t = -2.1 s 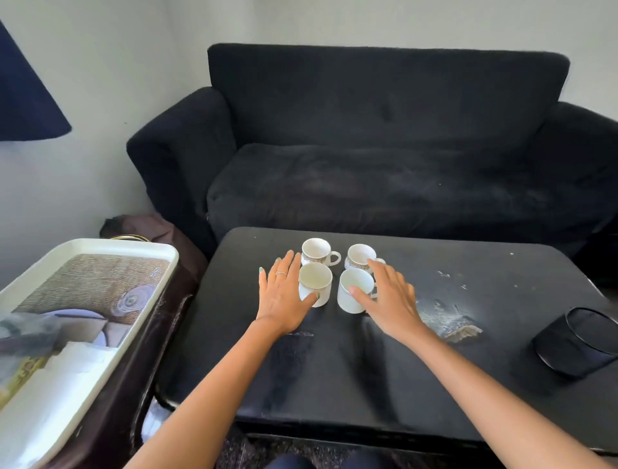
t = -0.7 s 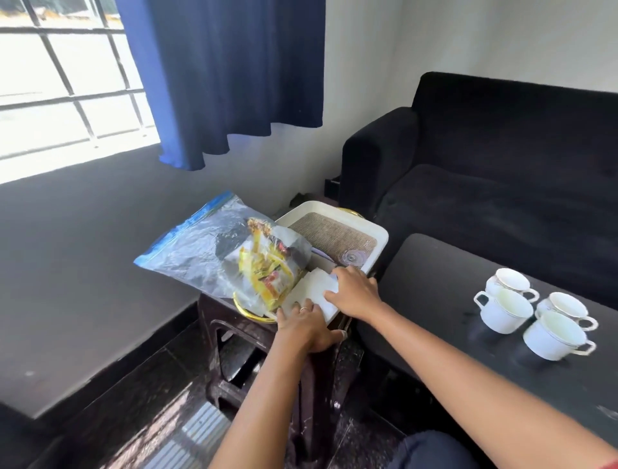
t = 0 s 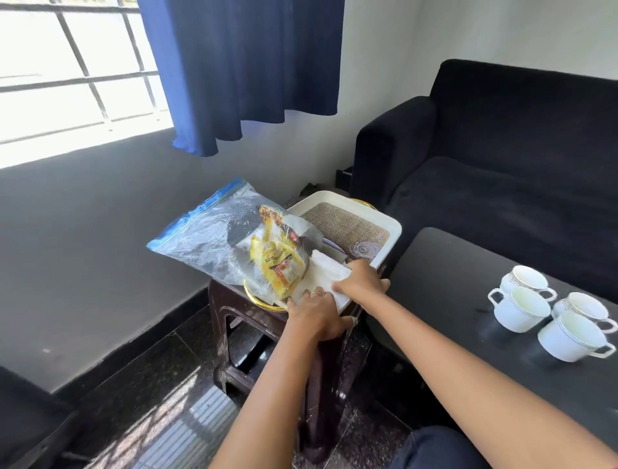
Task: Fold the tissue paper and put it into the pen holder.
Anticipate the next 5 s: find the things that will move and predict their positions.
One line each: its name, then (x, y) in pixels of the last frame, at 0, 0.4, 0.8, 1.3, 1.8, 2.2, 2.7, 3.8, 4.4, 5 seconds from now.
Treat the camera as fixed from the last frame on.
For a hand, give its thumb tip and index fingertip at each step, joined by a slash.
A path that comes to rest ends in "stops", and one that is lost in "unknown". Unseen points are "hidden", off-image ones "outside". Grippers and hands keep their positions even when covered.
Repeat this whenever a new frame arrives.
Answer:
white tissue paper stack: (322, 279) (385, 250) (424, 289) (431, 299) (427, 305) (436, 308) (434, 311) (451, 320) (484, 332) outside
left hand: (355, 315)/(327, 294) (358, 254)/(340, 244) (402, 268)/(407, 270) (427, 286)/(419, 280) (424, 281)/(421, 284) (425, 289)/(422, 292) (418, 286)/(421, 294) (432, 304)/(439, 306) (452, 310)/(452, 307) outside
right hand: (334, 283)/(340, 274) (391, 260)/(400, 251) (431, 301)/(435, 288) (460, 294)/(448, 287) (447, 304)/(446, 296) (449, 298)/(449, 294) (447, 304)/(450, 305) (466, 310)/(461, 310) (495, 331)/(502, 329) outside

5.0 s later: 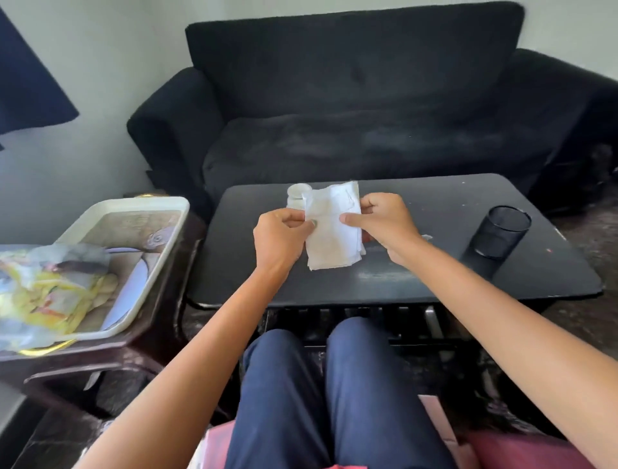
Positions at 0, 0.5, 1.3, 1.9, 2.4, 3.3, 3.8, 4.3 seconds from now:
white tissue paper stack: (333, 225) (458, 233) (513, 205) (498, 223) (495, 225) (388, 206) (386, 199) (382, 195)
black mesh pen holder: (500, 233) (500, 233) (500, 233) (499, 242) (497, 235) (389, 215) (383, 208) (377, 200)
left hand: (311, 223)/(312, 220) (453, 213)/(451, 211) (510, 192)/(516, 191) (496, 217)/(509, 196) (502, 229)/(490, 213) (389, 201)/(365, 190) (373, 189)/(357, 182) (381, 207)/(359, 194)
right hand: (343, 218)/(348, 217) (501, 218)/(503, 214) (539, 200)/(547, 197) (522, 220)/(532, 206) (515, 234)/(527, 208) (403, 223)/(400, 195) (391, 220)/(397, 190) (385, 220)/(392, 190)

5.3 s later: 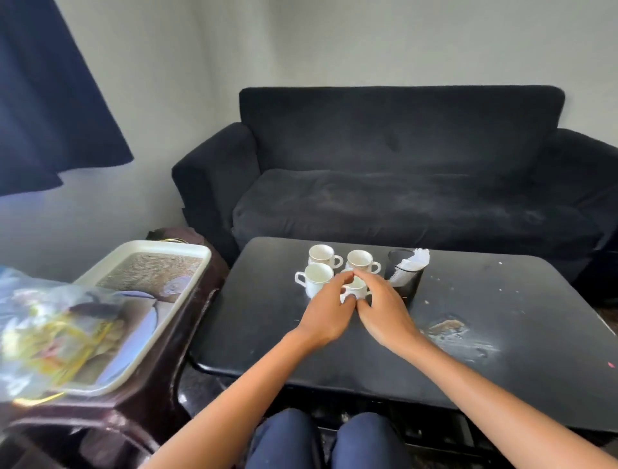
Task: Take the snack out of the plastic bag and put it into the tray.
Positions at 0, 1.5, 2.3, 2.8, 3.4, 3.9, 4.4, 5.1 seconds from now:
clear zip bag with blue seal: (53, 329) outside (43, 300) outside (62, 305) (58, 310) (61, 321) (78, 326)
yellow soya chunks packet: (53, 343) (49, 316) (50, 362) outside hidden hidden hidden hidden
left hand: (351, 294)/(358, 271) (65, 320)/(66, 308) (157, 305)/(154, 288) (106, 258)/(116, 268) (117, 264)/(107, 262) (109, 261)/(122, 262) (131, 264)/(134, 268) (135, 275)/(132, 280)
right hand: (362, 299)/(351, 268) (103, 324)/(87, 314) (85, 262)/(86, 256) (139, 258)/(129, 260) (93, 334)/(84, 337) (115, 268)/(119, 269) (141, 270)/(137, 290) (157, 280)/(152, 288)

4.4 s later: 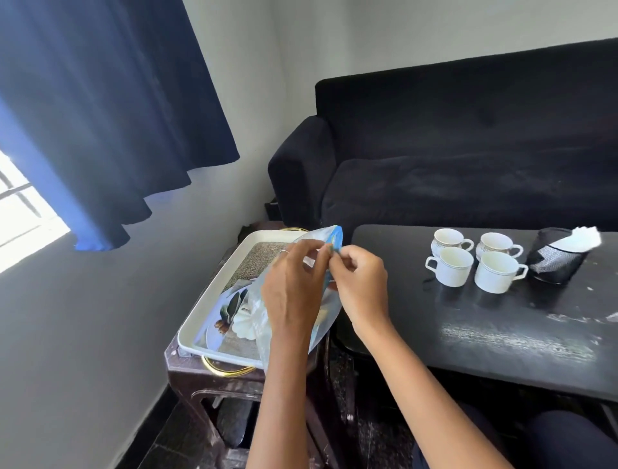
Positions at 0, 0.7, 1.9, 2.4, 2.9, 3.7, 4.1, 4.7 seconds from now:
clear zip bag with blue seal: (304, 295) (314, 301) (315, 290) (322, 284) (320, 276) (323, 270) (327, 267) (327, 261)
left hand: (327, 244)/(325, 248) (325, 255)/(326, 260) (324, 257)/(326, 259) (324, 268)/(326, 273) (340, 265)/(331, 274) (327, 271)/(328, 274) (343, 294)/(338, 304) (352, 281)/(336, 291)
right hand: (332, 250)/(331, 270) (345, 260)/(342, 268) (333, 286)/(332, 293) (363, 278)/(357, 282) (345, 293)/(345, 303) (351, 299)/(354, 308) (370, 295)/(369, 302) (380, 271)/(386, 253)

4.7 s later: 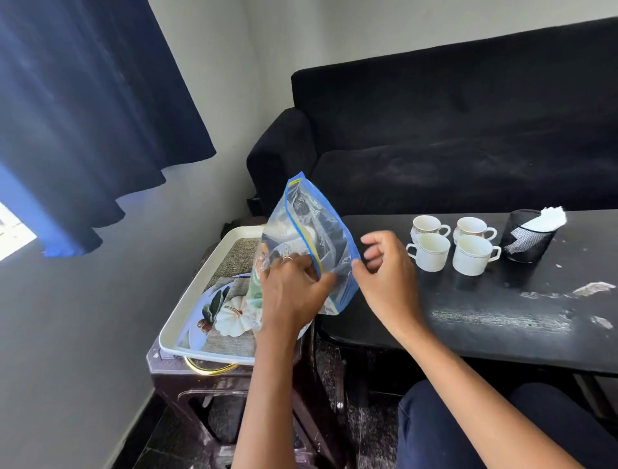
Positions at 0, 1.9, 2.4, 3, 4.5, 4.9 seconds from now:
clear zip bag with blue seal: (304, 253) (245, 299) (261, 307) (259, 314) (253, 303) (244, 304)
green snack packet: hidden (304, 269) (367, 239) (291, 239) (274, 237) (274, 237)
orange and purple snack packet: hidden (236, 282) (236, 282) (236, 282) (236, 282) (252, 274)
left hand: (330, 272)/(315, 283) (304, 258)/(292, 249) (317, 293)/(313, 285) (315, 319)/(312, 307) (315, 263)/(316, 261) (319, 261)/(321, 248)
right hand: (357, 260)/(363, 242) (293, 270)/(292, 268) (383, 241)/(380, 237) (297, 233)/(302, 236) unknown

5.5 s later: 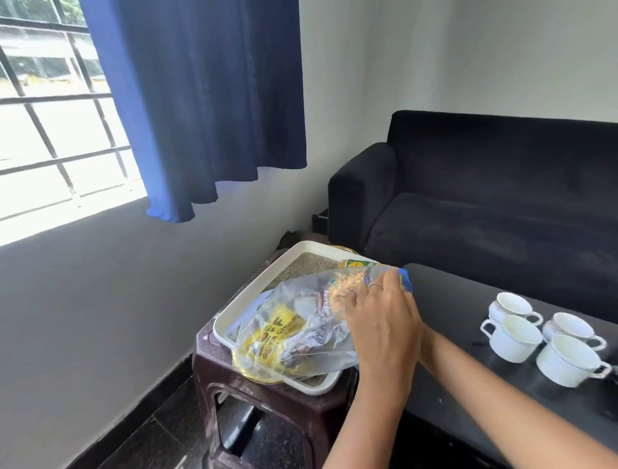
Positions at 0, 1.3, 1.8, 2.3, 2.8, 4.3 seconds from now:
clear zip bag with blue seal: (311, 323) (296, 301) (300, 302) (302, 302) (319, 311) (324, 296)
yellow soya chunks packet: (270, 338) (270, 338) (270, 338) (270, 338) (270, 338) (403, 296)
left hand: (399, 295)/(403, 285) (266, 279)/(270, 255) (280, 275)/(285, 252) (289, 275)/(292, 251) (384, 282)/(376, 252) (291, 277)/(296, 263)
right hand: (383, 301)/(379, 307) (362, 300)/(357, 298) (349, 342)/(356, 338) (363, 320)/(352, 308) (362, 284)/(365, 285) (409, 314)/(421, 289)

